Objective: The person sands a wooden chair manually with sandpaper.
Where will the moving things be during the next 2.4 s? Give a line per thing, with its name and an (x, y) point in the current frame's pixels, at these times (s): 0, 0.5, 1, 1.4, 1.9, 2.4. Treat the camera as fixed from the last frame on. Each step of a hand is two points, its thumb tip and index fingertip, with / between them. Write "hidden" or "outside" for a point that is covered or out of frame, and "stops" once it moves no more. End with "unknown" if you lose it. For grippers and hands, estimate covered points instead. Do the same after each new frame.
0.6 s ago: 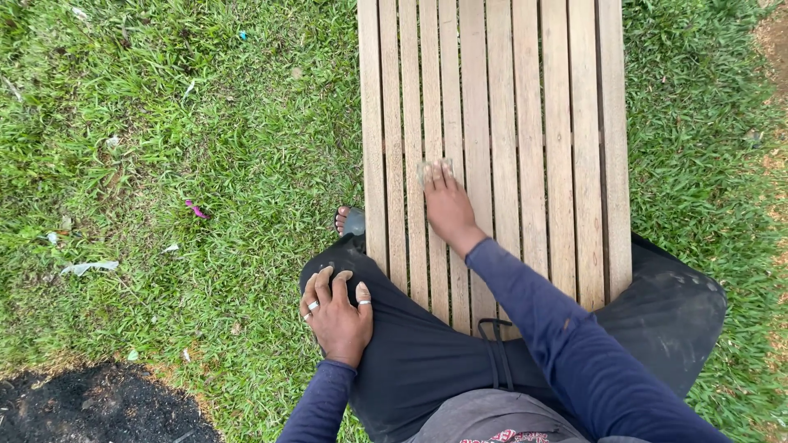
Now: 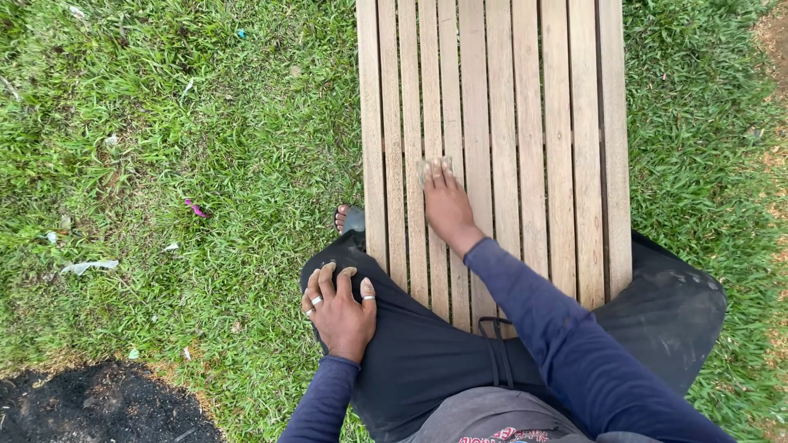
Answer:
small piece of sandpaper: (435, 170) (427, 136) (432, 143) (429, 235) (415, 175) (410, 146)
right hand: (443, 189)/(429, 161) (433, 154)/(424, 129) (435, 159)/(427, 135) (433, 257)/(424, 229) (421, 195)/(411, 167) (417, 162)/(406, 136)

